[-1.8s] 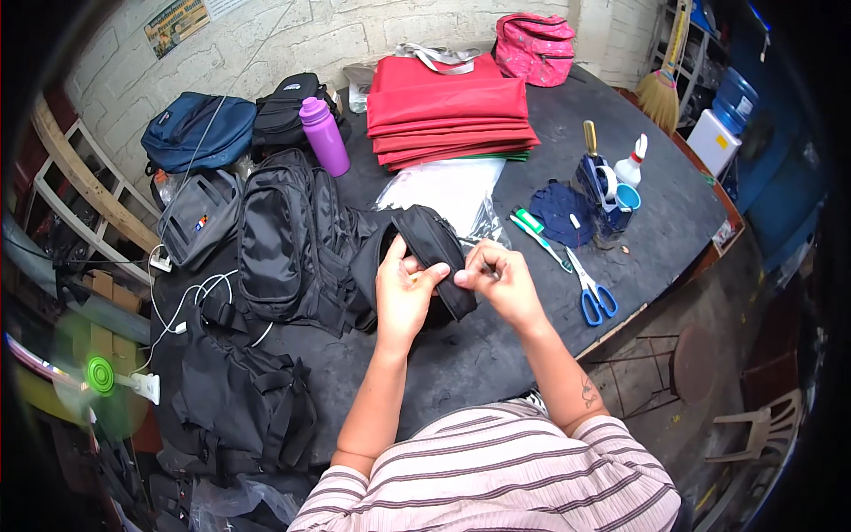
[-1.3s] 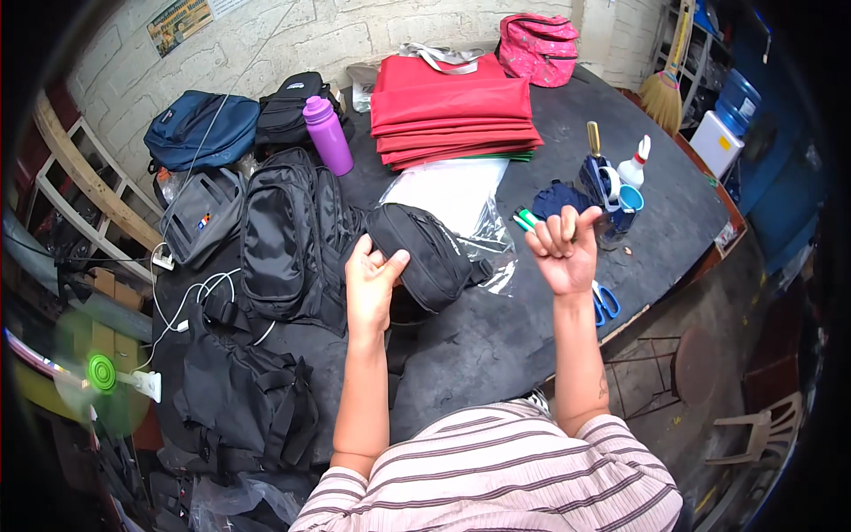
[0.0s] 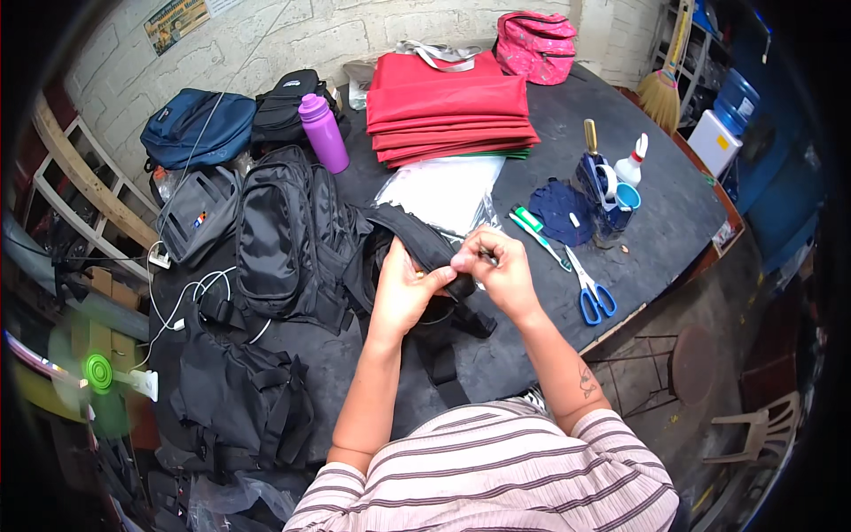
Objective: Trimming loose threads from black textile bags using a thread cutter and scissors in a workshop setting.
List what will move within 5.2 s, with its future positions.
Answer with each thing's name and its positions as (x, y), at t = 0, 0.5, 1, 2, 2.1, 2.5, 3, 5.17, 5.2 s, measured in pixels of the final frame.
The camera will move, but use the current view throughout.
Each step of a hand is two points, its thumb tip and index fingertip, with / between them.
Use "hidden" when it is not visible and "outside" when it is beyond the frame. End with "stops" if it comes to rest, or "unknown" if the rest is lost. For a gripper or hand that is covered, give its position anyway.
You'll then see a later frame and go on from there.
black Yamaha bag: (419, 259) (428, 258) (426, 262) (447, 275) (447, 276) (454, 279) (441, 278) (436, 267) (436, 267)
green thread cutter: (487, 258) (516, 252) (472, 270) (467, 241) (467, 241) (465, 243) (471, 236) (498, 271) (496, 272)
left hand: (453, 270)/(433, 229) (441, 246)/(430, 218) (425, 222)/(407, 195) (420, 234)/(421, 236) (422, 235)/(421, 237) (427, 238)/(426, 233) (404, 223)/(401, 215) (433, 266)/(377, 206) (432, 265)/(379, 206)
right hand: (458, 260)/(460, 255) (490, 249)/(482, 260) (444, 280)/(457, 265) (465, 253)/(472, 232) (470, 249)/(474, 230) (465, 251)/(471, 236) (459, 239)/(461, 222) (467, 273)/(469, 267) (464, 282)/(466, 271)

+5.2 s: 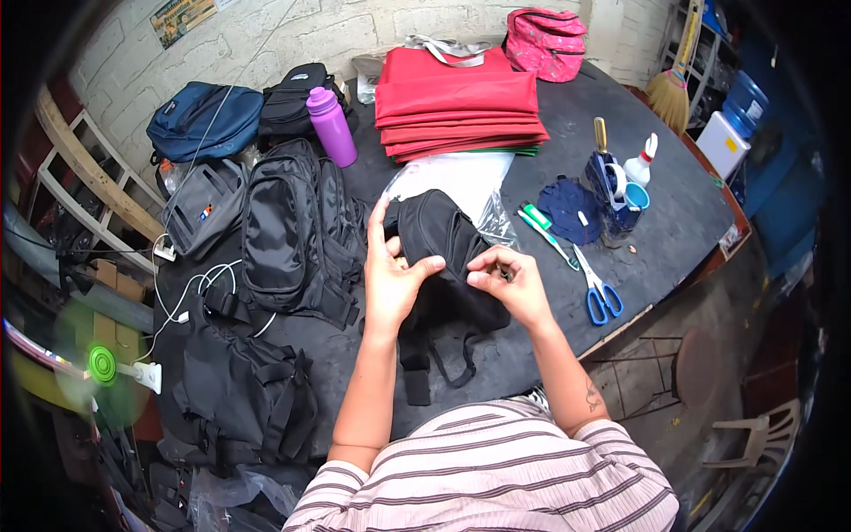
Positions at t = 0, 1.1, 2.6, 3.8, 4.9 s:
black Yamaha bag: (443, 263) (450, 285) (453, 287) (459, 251) (469, 275)
green thread cutter: (503, 270) (474, 215) (502, 259) (480, 285) (490, 256)
left hand: (439, 262)/(386, 202) (441, 231)/(410, 175) (462, 253)/(463, 176) (459, 241)/(455, 237) (457, 242)/(458, 244)
right hand: (471, 280)/(472, 268) (468, 221)/(486, 211) (481, 257)/(480, 270) (454, 292)/(477, 262) (495, 263)/(505, 254)

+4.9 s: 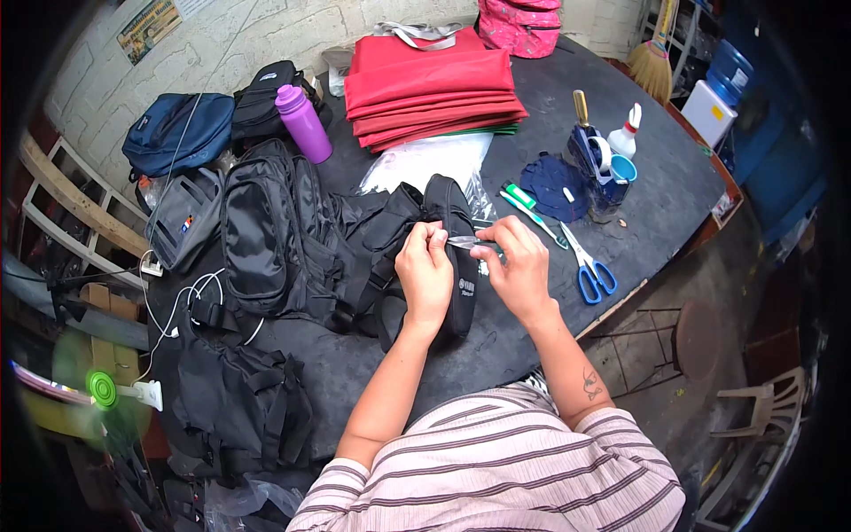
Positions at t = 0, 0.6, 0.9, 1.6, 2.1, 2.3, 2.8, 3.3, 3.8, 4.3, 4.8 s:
black Yamaha bag: (452, 263) (454, 264) (450, 248) (448, 236) (447, 237) (449, 236) (449, 236) (453, 258) (444, 217) (433, 226) (387, 237)
green thread cutter: (472, 242) (471, 247) (497, 224) (479, 205) (483, 226) (481, 213) (482, 223) (541, 238) (530, 295) (520, 294) (527, 281)
left hand: (437, 230)/(438, 232) (441, 231)/(440, 233) (481, 258)/(453, 234) (478, 258)/(458, 244) (475, 258)/(457, 243) (476, 258)/(457, 245) (474, 257)/(456, 243) (445, 208)/(430, 185) (411, 146)/(411, 144) (410, 243)/(346, 212) (408, 254)/(390, 230)
right hand: (478, 249)/(487, 239) (476, 252)/(486, 244) (496, 224)/(508, 215) (490, 207)/(496, 202) (494, 228)/(500, 225) (491, 216)/(497, 213) (492, 227)/(498, 225) (528, 250)/(549, 227) (520, 291)/(527, 277) (504, 224)/(502, 207) (519, 292)/(525, 273)

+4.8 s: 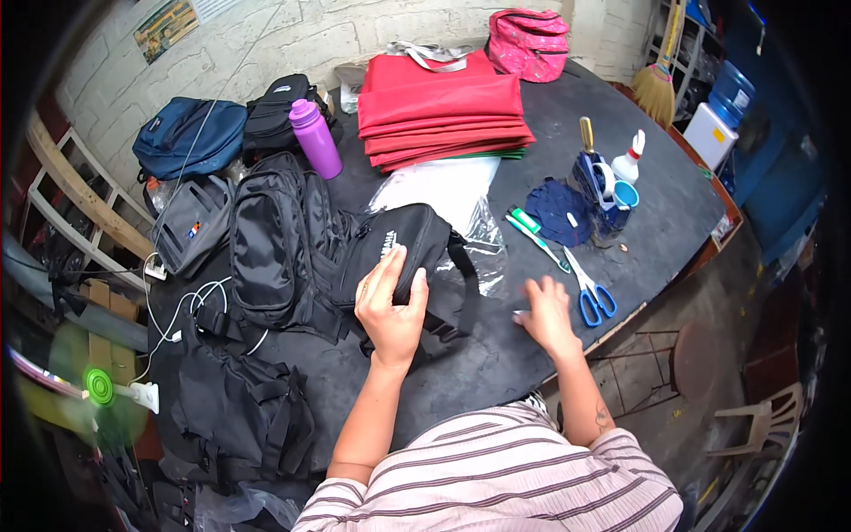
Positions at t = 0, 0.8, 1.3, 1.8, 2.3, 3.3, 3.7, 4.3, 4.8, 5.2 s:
green thread cutter: (532, 303) (540, 287) (462, 267) (452, 265) (516, 220) (443, 269) (437, 276) (463, 255) (474, 250) (455, 277)
left hand: (419, 273)/(402, 249) (433, 273)/(420, 248) (430, 274)/(417, 249) (427, 276)/(416, 255) (404, 280)/(393, 258) (398, 264)/(394, 265) (400, 264)/(402, 273) (442, 272)/(424, 249) stops
right hand: (523, 314)/(529, 295) (552, 294)/(551, 288) (458, 278)/(466, 253) (442, 274)/(444, 251) (525, 203)/(499, 202) (427, 279)/(433, 260) (433, 283)/(439, 262) (461, 254)/(475, 249) (465, 248)/(481, 240) (452, 284)/(465, 277)

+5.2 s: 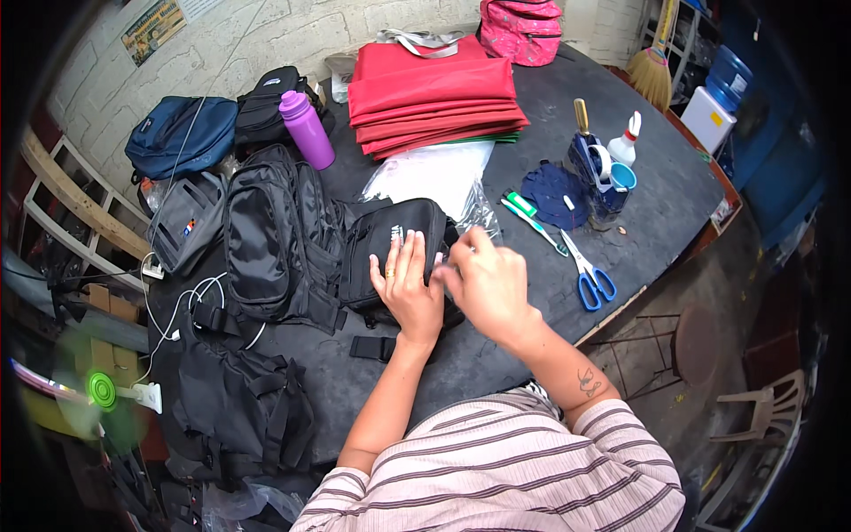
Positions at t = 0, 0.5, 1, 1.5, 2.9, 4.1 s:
green thread cutter: (449, 263) (516, 283) stops
green and white toothbrush: (535, 226) (535, 226) (529, 197) (648, 156) (461, 233) (528, 257)
left hand: (437, 259)/(419, 234) (414, 258)/(395, 228) (422, 259)/(400, 231) (422, 262)/(404, 234) unknown
right hand: (447, 270)/(460, 263) (535, 263)/(543, 259) (539, 222)/(544, 219) (660, 166)/(660, 149) (498, 255)/(488, 242) (546, 270)/(545, 254)

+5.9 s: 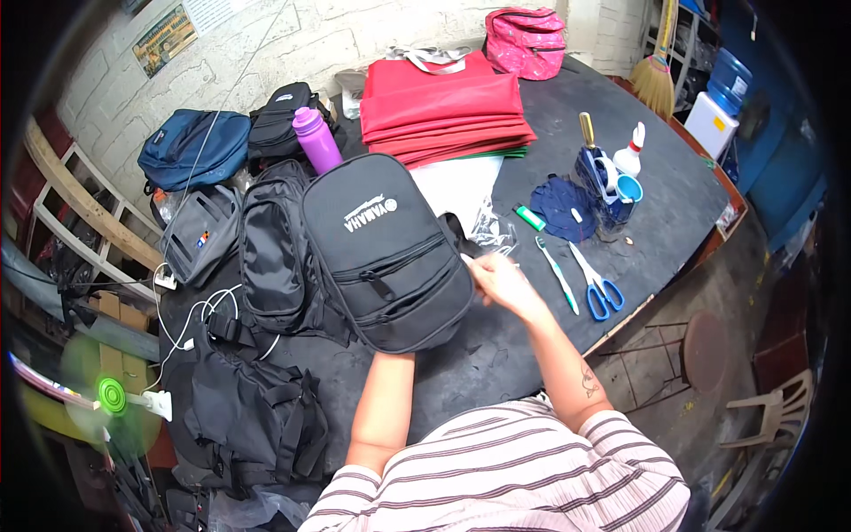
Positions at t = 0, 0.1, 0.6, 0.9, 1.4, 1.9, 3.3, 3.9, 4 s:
black Yamaha bag: (387, 253) (393, 247) (416, 262) (401, 256) (389, 256) (393, 260) (415, 301) (420, 315) (422, 308)
left hand: (363, 275)/(385, 247) (353, 271)/(378, 242) (377, 268)/(407, 236) (377, 261)/(412, 228) (430, 269)/(424, 233) (370, 284)/(396, 249) (439, 285)/(434, 258) (437, 298)/(433, 285) (431, 305)/(428, 295)
right hand: (467, 260)/(474, 273) (495, 231)/(502, 235) (465, 196)/(443, 206) (443, 248)/(465, 246) (465, 235)/(482, 235) (470, 255)/(481, 259) (473, 240)/(471, 244) (472, 219)/(456, 231) (480, 203)/(462, 219)

